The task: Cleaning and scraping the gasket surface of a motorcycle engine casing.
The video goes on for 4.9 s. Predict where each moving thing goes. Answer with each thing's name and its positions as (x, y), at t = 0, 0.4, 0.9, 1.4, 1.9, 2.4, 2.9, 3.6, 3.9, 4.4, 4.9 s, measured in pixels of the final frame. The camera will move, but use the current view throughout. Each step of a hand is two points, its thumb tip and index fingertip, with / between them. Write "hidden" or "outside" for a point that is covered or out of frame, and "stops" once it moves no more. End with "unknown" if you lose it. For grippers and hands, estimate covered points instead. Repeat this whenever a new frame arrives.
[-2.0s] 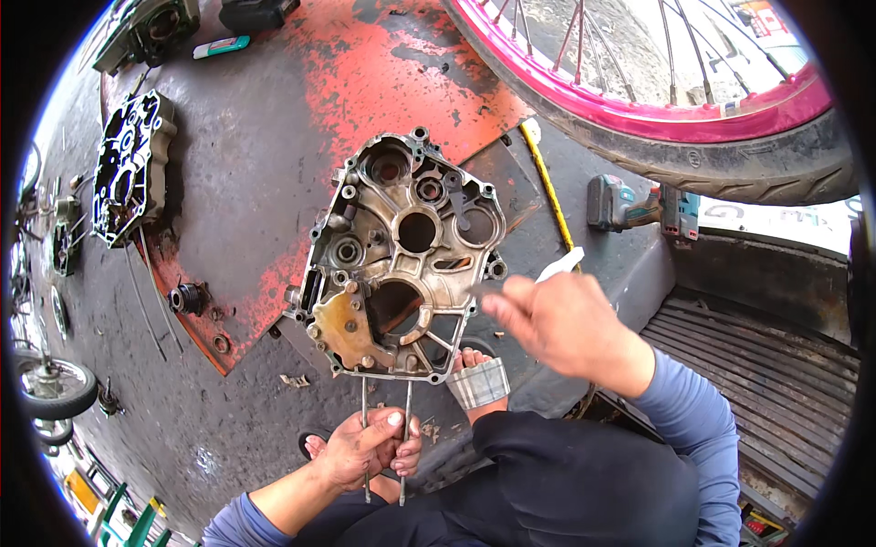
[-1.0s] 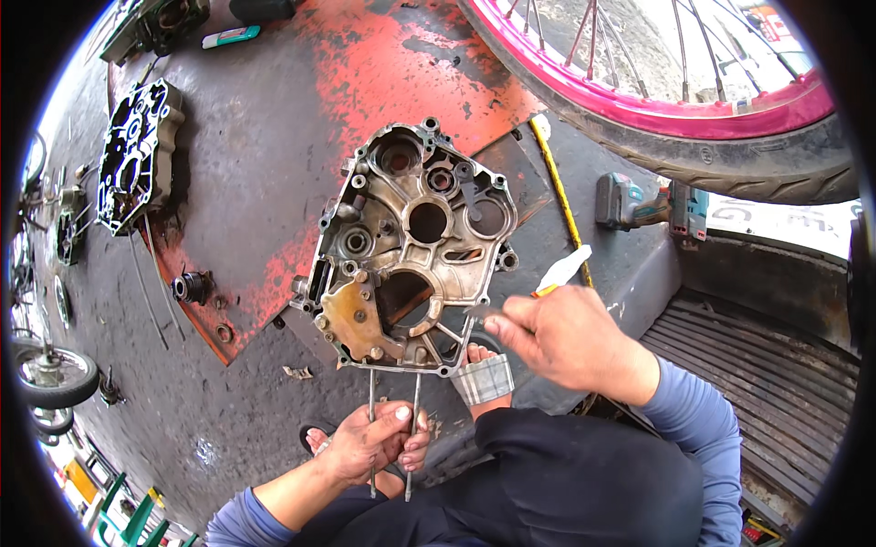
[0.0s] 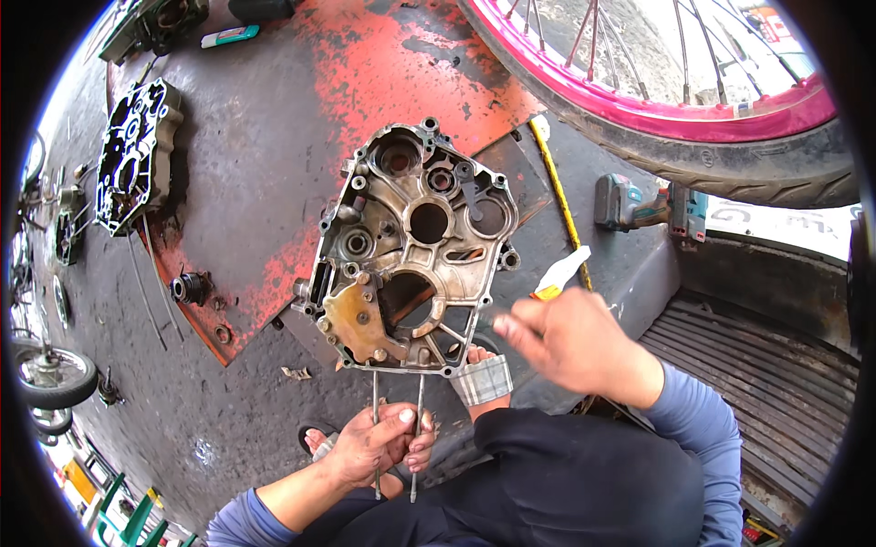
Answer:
silver engine crankcase half with brass-colored plate: (413, 252) (413, 254) (413, 257) (420, 252) (362, 323) (355, 319) (373, 305) (327, 266) (335, 262) stops
teal utility knife: (545, 330) (549, 330) (542, 344) (558, 342) (532, 300) (535, 311) (531, 319) (523, 263) (515, 259) (509, 261) (506, 260)
right hand: (504, 330)/(531, 337) (506, 328)/(535, 336) (495, 337)/(525, 343) (508, 340)/(535, 344) (499, 330)/(503, 287) (476, 344)/(505, 319) (472, 344)/(510, 321) (457, 278)/(494, 265) (460, 279)/(496, 260) (453, 281)/(490, 258) (449, 272)/(487, 253)

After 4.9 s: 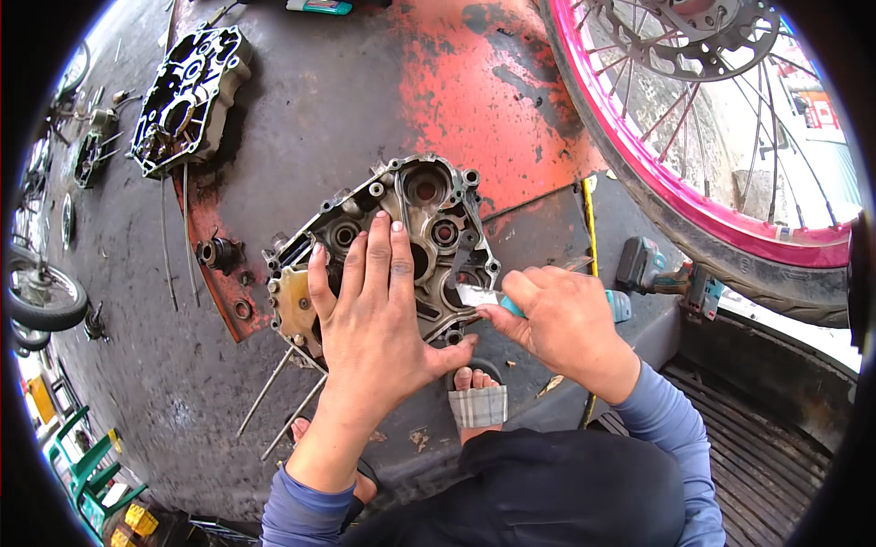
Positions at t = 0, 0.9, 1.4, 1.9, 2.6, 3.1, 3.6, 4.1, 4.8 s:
silver engine crankcase half with brass-colored plate: (387, 271) (372, 284) stops
teal utility knife: (545, 304) (549, 262) (557, 273) (552, 276) (544, 251) (541, 238) (540, 242) (540, 234) (547, 254)
left hand: (462, 337)/(396, 230) (440, 359)/(390, 257) (446, 363)/(392, 258) (452, 368)/(393, 263) (440, 366)/(393, 258) stops
right hand: (490, 302)/(528, 293) (487, 260)/(520, 256) (499, 285)/(537, 279) (491, 301)/(530, 288) (482, 311)/(520, 284) (480, 304)/(525, 266) (479, 308)/(525, 271) (480, 305)/(525, 264) (483, 307)/(533, 274)

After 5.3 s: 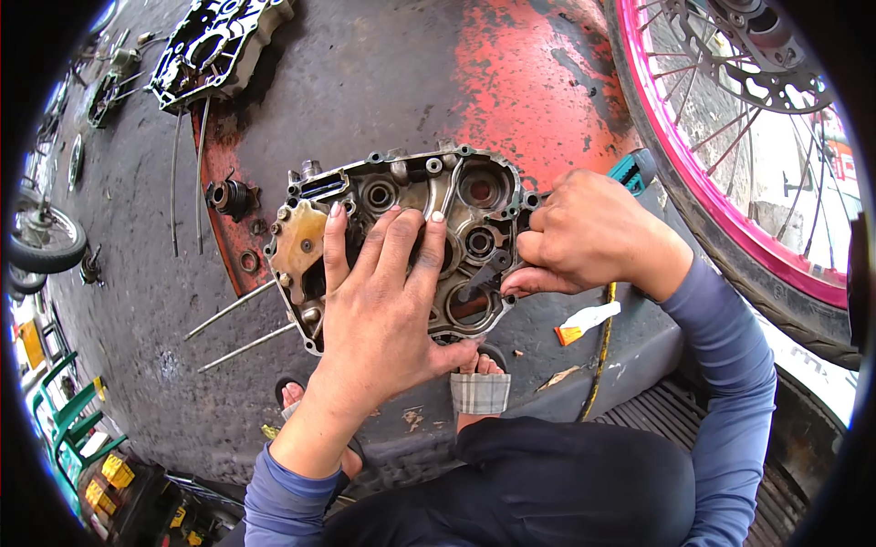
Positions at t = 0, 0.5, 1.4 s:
teal utility knife: (583, 219) (587, 228) (568, 204)
right hand: (520, 289)/(568, 248) (517, 293)/(556, 256) (533, 286)/(516, 280)

